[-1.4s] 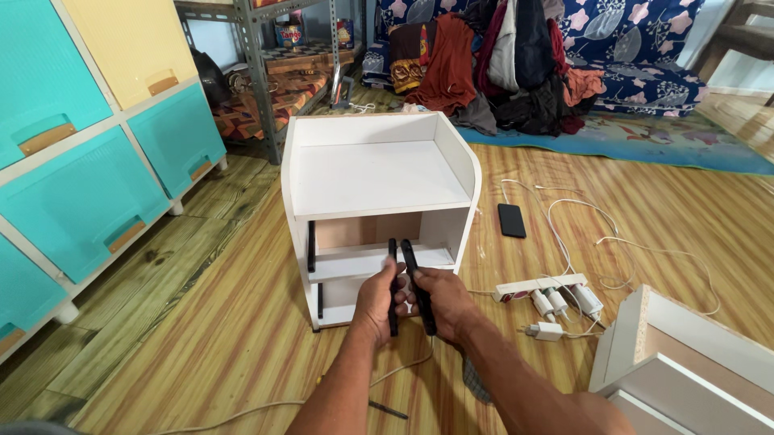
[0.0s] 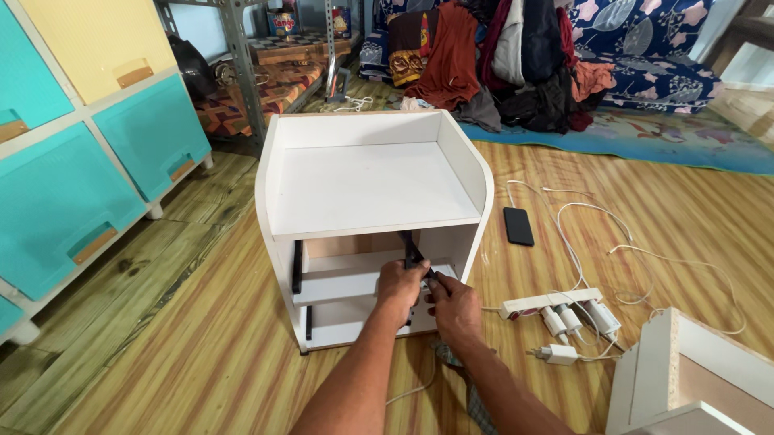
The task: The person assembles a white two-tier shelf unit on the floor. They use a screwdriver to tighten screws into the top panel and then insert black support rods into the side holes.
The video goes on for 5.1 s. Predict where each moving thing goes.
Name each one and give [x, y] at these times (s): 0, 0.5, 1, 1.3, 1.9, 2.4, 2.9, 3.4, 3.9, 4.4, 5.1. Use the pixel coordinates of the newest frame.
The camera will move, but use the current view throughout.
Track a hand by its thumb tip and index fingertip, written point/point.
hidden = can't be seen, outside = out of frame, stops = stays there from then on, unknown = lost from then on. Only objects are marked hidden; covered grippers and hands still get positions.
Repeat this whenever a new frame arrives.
black plastic drawer rail: [409, 273] [418, 269] [431, 262] [436, 260] [435, 259] [431, 231] [423, 216] [421, 211] stops
black plastic drawer rail: [427, 268] [436, 266] [443, 255] [448, 253] [445, 250] [440, 218] [438, 205] stops
left hand: [428, 263]/[421, 276] [434, 252]/[430, 265] [437, 255]/[430, 257] [439, 253]/[435, 259] [443, 249]/[441, 255] [439, 226]/[443, 231] [442, 213]/[439, 219] [433, 205]/[437, 210] [437, 207]/[438, 207] stops
right hand: [432, 283]/[433, 277] [440, 282]/[442, 279] [454, 282]/[461, 283] [457, 272]/[465, 274] [463, 254]/[465, 258] [459, 221]/[461, 223] [456, 199]/[460, 210] [454, 196]/[459, 205] [454, 199]/[457, 212] [452, 198]/[457, 212] [451, 195]/[454, 205]

